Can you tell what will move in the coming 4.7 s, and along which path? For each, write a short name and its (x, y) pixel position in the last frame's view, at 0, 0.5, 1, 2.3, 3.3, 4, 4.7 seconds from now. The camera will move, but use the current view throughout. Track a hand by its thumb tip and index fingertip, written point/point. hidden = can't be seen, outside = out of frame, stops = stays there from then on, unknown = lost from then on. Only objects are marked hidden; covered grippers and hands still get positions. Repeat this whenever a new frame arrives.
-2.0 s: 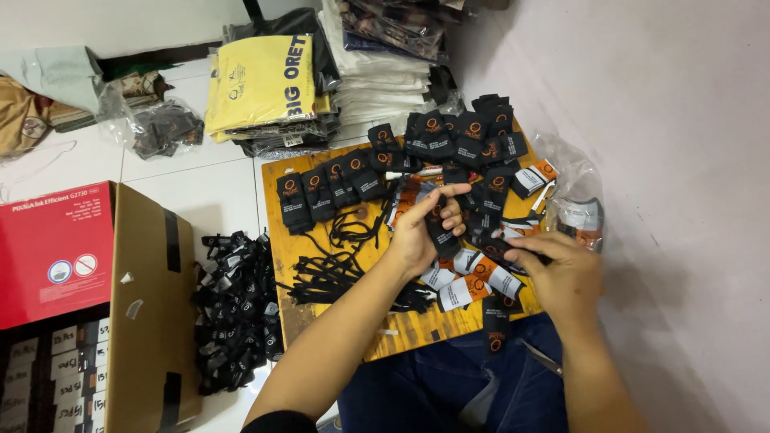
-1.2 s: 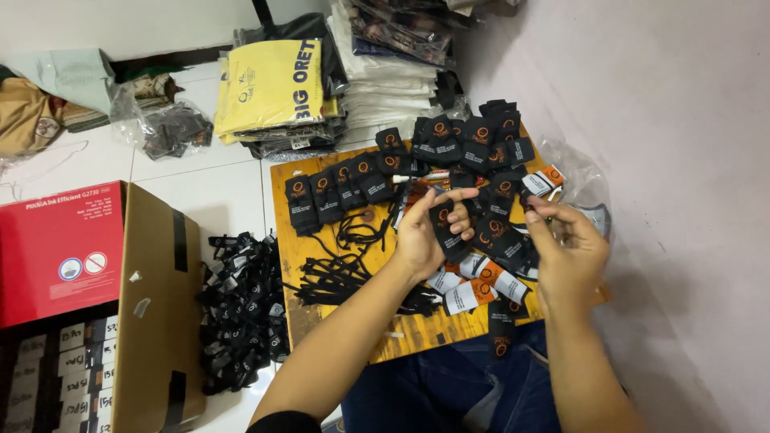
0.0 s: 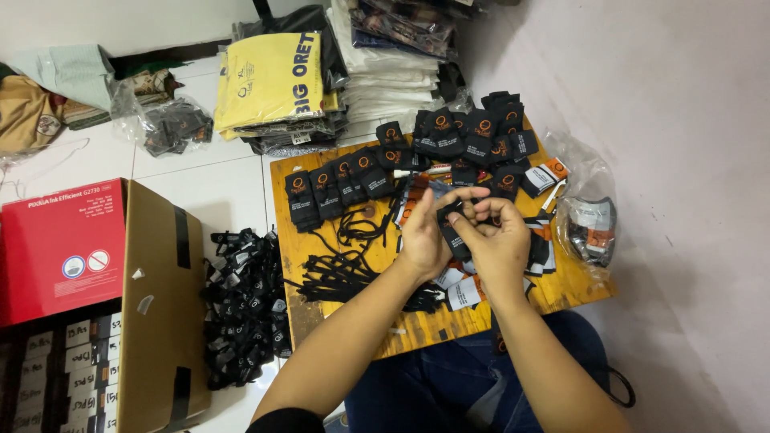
left hand: (430, 186)/(480, 186) (441, 183)/(478, 184) (440, 185)/(477, 185) (490, 233)/(485, 190) (461, 201)/(476, 182) (461, 198)/(475, 181) (482, 211)/(482, 179)
right hand: (456, 217)/(475, 211) (464, 228)/(491, 214) (512, 259)/(511, 236) (500, 216)/(507, 212) (469, 209)/(459, 210) (465, 213)/(460, 205) (473, 211)/(461, 197)

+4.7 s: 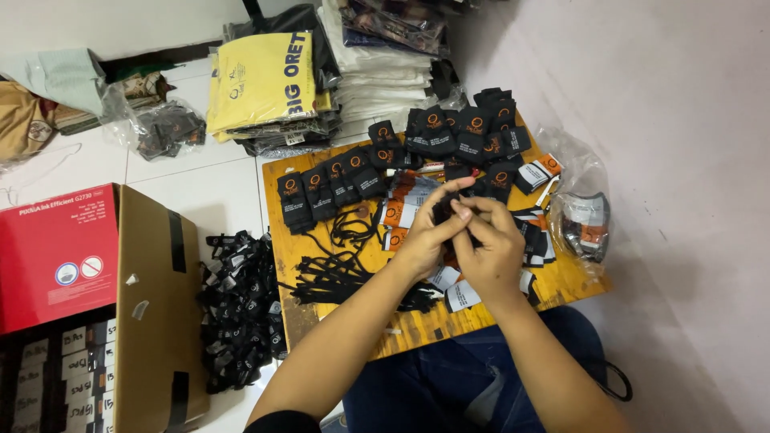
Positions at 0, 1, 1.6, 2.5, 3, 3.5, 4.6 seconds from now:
stack of black labels with orange logo: (452, 223) (439, 225) stops
black label with orange logo: hidden (503, 248) (456, 218) hidden hidden hidden hidden
left hand: (474, 210)/(474, 177) (439, 189)/(455, 172) (407, 185)/(459, 172) (443, 188)/(453, 175) (424, 181)/(461, 179) (418, 181)/(456, 172) (406, 172)/(454, 164)
right hand: (465, 210)/(452, 196) (493, 257)/(495, 233) (458, 219)/(461, 210) (442, 403)/(455, 390) (460, 346)/(436, 334) (460, 341)/(454, 345) (502, 351)/(519, 315)

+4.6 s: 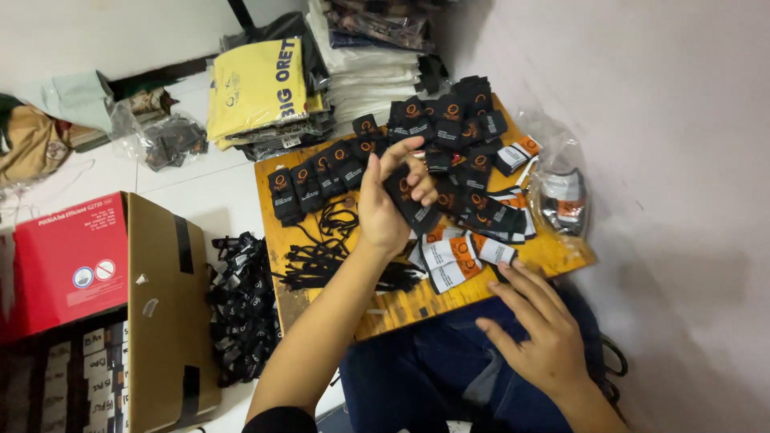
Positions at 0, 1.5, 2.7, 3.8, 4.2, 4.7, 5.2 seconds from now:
stack of black labels with orange logo: (411, 200) (454, 412) (487, 367) (475, 372) (479, 368) (443, 372) (437, 383)
left hand: (375, 153)/(420, 144) (455, 402)/(476, 389) (331, 253)/(328, 262) (316, 227)/(323, 223) (396, 337)/(403, 338) (435, 372)/(446, 382) (437, 375)/(438, 393)
right hand: (479, 319)/(492, 283) (469, 413)/(472, 415) (495, 368)/(494, 352) (483, 371)/(481, 356) (485, 369)/(487, 359) (450, 368)/(453, 363) (456, 379)/(461, 359)

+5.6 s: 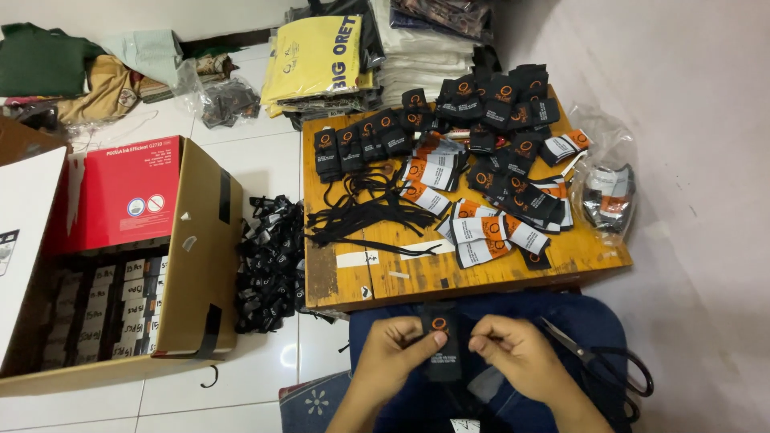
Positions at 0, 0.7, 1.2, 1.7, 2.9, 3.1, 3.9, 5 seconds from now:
stack of black labels with orange logo: (442, 342) (436, 302) (424, 269) (418, 280) stops
left hand: (445, 334)/(411, 355) (438, 299)/(427, 312) (425, 278)/(418, 275) (403, 284)/(399, 265) (402, 268)/(415, 258) (390, 281)/(408, 254) (416, 278)/(412, 272) (413, 272)/(417, 273)
right hand: (471, 339)/(474, 351) (475, 299)/(474, 300) (427, 276)/(428, 248) (417, 270)/(418, 254) (434, 276)/(413, 264) (427, 277)/(410, 261) (418, 275)/(415, 272) (423, 275)/(422, 261)

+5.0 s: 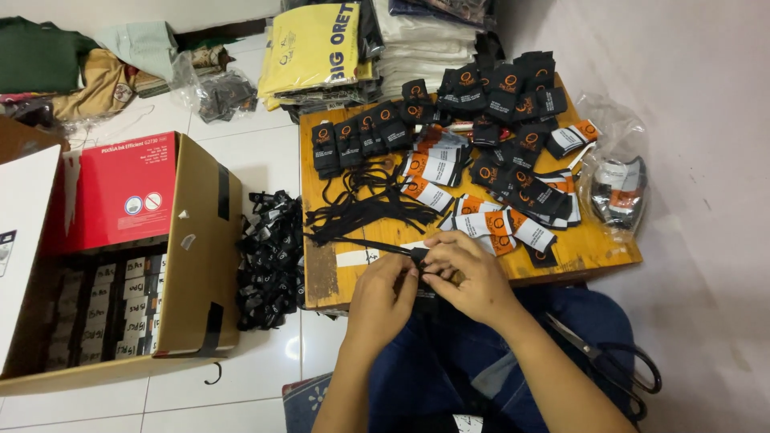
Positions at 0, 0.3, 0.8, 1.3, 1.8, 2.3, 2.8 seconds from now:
stack of black labels with orange logo: (422, 281) (423, 276) (423, 267) (424, 273) (422, 270) stops
left hand: (413, 272)/(417, 272) (414, 271)/(419, 274) (414, 262)/(420, 271) (415, 262)/(423, 272) (414, 261)/(421, 272) (412, 260)/(419, 271) (403, 257)/(415, 259)
right hand: (424, 275)/(422, 261) (430, 271)/(422, 270) (431, 269)/(428, 260) (429, 271)/(423, 268) (426, 276)/(432, 269) (431, 281)/(440, 269) (435, 263)/(428, 265)

